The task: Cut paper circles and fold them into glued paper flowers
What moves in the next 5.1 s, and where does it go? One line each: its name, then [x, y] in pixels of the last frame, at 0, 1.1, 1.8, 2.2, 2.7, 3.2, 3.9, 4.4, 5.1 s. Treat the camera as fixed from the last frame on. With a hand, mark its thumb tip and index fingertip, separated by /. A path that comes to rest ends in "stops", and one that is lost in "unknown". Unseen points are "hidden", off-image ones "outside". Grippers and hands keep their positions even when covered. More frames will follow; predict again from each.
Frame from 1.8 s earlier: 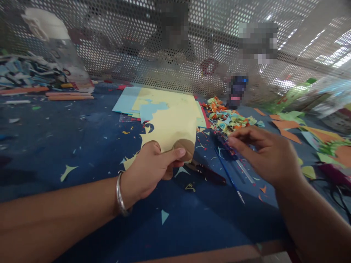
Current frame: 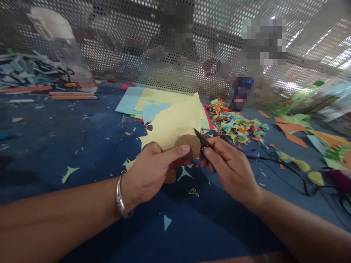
yellow paper sheet with scalloped edges: [173, 126] [173, 127] [177, 124] [179, 125] [180, 126] [182, 126] [184, 132] [188, 132] [185, 117]
larger brown cardboard disc: [189, 146] [190, 145] [190, 146] [191, 148] [192, 150] [193, 151] [195, 155] [194, 157] [186, 153]
dark-handled thread snips: [204, 143] [207, 146] [208, 147] [209, 149] [211, 150] [212, 151] [211, 156] [212, 157] [214, 161]
left hand: [194, 146]/[197, 151] [195, 146]/[190, 155] [195, 146]/[185, 163] [196, 149]/[180, 165] [193, 150]/[168, 157] [194, 150]/[164, 156] [196, 155]/[166, 159] [193, 158]/[166, 163] [189, 154]/[170, 152]
right hand: [205, 148]/[206, 160] [211, 146]/[209, 159] [212, 147]/[205, 160] [215, 149]/[207, 162] [216, 149]/[209, 163] [218, 149]/[210, 164] [217, 153]/[213, 168] [217, 154]/[215, 168] [213, 159]/[216, 167]

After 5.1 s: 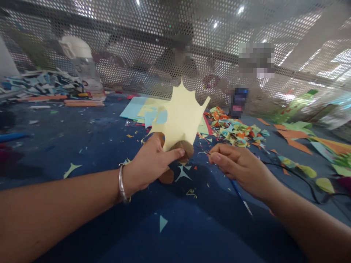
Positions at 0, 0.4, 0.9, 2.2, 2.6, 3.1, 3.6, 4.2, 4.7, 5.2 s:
yellow paper sheet with scalloped edges: [182, 117] [191, 133] [208, 121] [204, 126] [226, 126] [226, 130] [218, 136] [228, 138] [226, 142] [223, 147]
larger brown cardboard disc: [184, 150] [193, 163] [191, 154] [189, 154] [191, 158] [189, 158] [191, 158] [189, 157] [191, 160] [191, 161]
left hand: [187, 152]/[168, 150] [195, 168]/[176, 164] [201, 155]/[197, 158] [200, 157]/[195, 162] [200, 158]/[197, 163] [199, 157]/[194, 154] [200, 158]/[194, 158] [200, 157]/[195, 158] [202, 162]/[197, 161] [201, 165]/[198, 163]
right hand: [208, 154]/[213, 166] [200, 165]/[201, 164] [203, 157]/[203, 159] [212, 150]/[211, 171] [211, 153]/[214, 174] [210, 154]/[217, 174] [210, 154]/[219, 174] [212, 154]/[222, 174] [211, 156]/[223, 176] [212, 159]/[222, 176]

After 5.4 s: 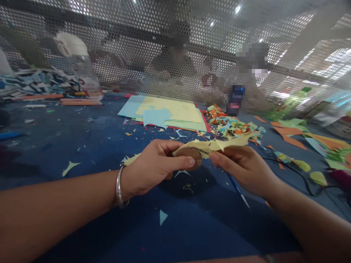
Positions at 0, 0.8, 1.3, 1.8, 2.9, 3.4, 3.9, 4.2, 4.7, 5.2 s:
yellow paper sheet with scalloped edges: [220, 144] [229, 140] [229, 137] [228, 138] [220, 136] [229, 135] [230, 135] [233, 138] stops
larger brown cardboard disc: [190, 158] [189, 160] [190, 161] [190, 164] [190, 163] [187, 148] [189, 152] [192, 158] stops
left hand: [199, 161]/[196, 160] [199, 168]/[193, 163] [199, 166]/[196, 165] [198, 172]/[200, 170] [200, 172]/[194, 166] [195, 149]/[194, 155] [198, 154]/[197, 158] [201, 161]/[201, 166] stops
right hand: [209, 154]/[217, 170] [208, 156]/[228, 170] [209, 156]/[227, 171] [207, 158]/[220, 174] [196, 167]/[200, 168] [207, 152]/[206, 162] [209, 149]/[210, 166] [208, 152]/[213, 170] [209, 154]/[217, 172] [212, 152]/[219, 172]

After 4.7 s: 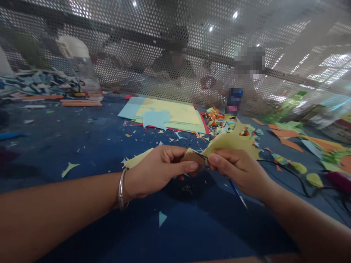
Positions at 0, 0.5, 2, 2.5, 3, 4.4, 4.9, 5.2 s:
yellow paper sheet with scalloped edges: [233, 140] [233, 140] [233, 140] [228, 139] stops
left hand: [201, 166]/[202, 170] [201, 163]/[201, 169] [203, 165]/[205, 170] [202, 164]/[198, 167] [202, 164]/[199, 167] [201, 171]/[201, 172] stops
right hand: [208, 155]/[216, 174] [211, 153]/[218, 174] [212, 155]/[217, 174] [209, 154]/[219, 173] [211, 154]/[217, 173] [212, 159]/[223, 175] stops

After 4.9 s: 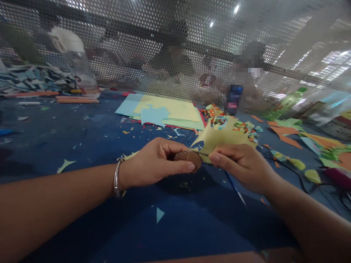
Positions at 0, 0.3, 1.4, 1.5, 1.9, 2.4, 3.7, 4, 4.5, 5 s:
yellow paper sheet with scalloped edges: [225, 135] [224, 136] [225, 138] [223, 136] [194, 145] [194, 145] [194, 145] [194, 145] [194, 144] [202, 115]
larger brown cardboard disc: [189, 160] [189, 161] [188, 162] [188, 162] [189, 174] [190, 175] [168, 136] [149, 144] hidden hidden
dark-handled thread snips: [205, 154] [204, 156] [203, 156] [204, 156] [235, 128] [214, 141] [239, 128] [237, 128] [215, 134] [213, 140]
left hand: [198, 169]/[199, 169] [198, 169]/[199, 171] [198, 171]/[199, 172] [197, 170]/[197, 172] [199, 183]/[195, 174] [193, 174]/[193, 160] [168, 126]/[163, 128] [151, 132]/[150, 138] [169, 144]/[163, 143] [174, 134]/[166, 125]
right hand: [208, 155]/[221, 172] [208, 155]/[221, 172] [207, 153]/[221, 173] [206, 154]/[221, 172] [241, 117]/[232, 137] [214, 138]/[213, 154] [248, 113]/[232, 134] [248, 113]/[229, 135] [218, 128]/[213, 146] [204, 142]/[210, 151]

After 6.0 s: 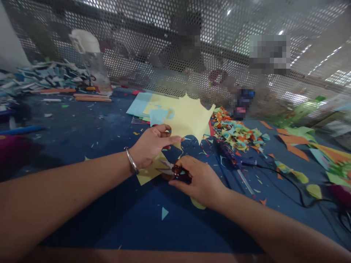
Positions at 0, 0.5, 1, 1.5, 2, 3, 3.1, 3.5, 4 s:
yellow paper sheet with scalloped edges: [189, 119] [188, 122] [185, 135] [186, 135] [188, 137] [186, 130] [188, 127] [191, 126] [196, 124]
smaller brown cardboard disc: [168, 175] [189, 163] [192, 147] [193, 148] [193, 149] [187, 144] [187, 145] [188, 149] [189, 153]
dark-handled thread snips: [179, 172] [202, 161] [208, 150] [206, 150] [205, 151] [209, 150] [208, 148] [211, 144] [211, 146]
left hand: [184, 138]/[174, 134] [181, 132]/[179, 137] [186, 147]/[185, 145] [193, 155]/[191, 148] [195, 153]/[194, 151] [189, 146]/[186, 145] [189, 147]/[187, 144] [190, 151]/[189, 144] [202, 155]/[199, 153]
right hand: [171, 182]/[176, 173] [192, 167]/[197, 164] [194, 154]/[202, 154] [194, 155]/[204, 155] [193, 155]/[201, 154] [196, 151]/[202, 155] [197, 150]/[203, 155] [196, 148]/[205, 153] [197, 152]/[205, 154]

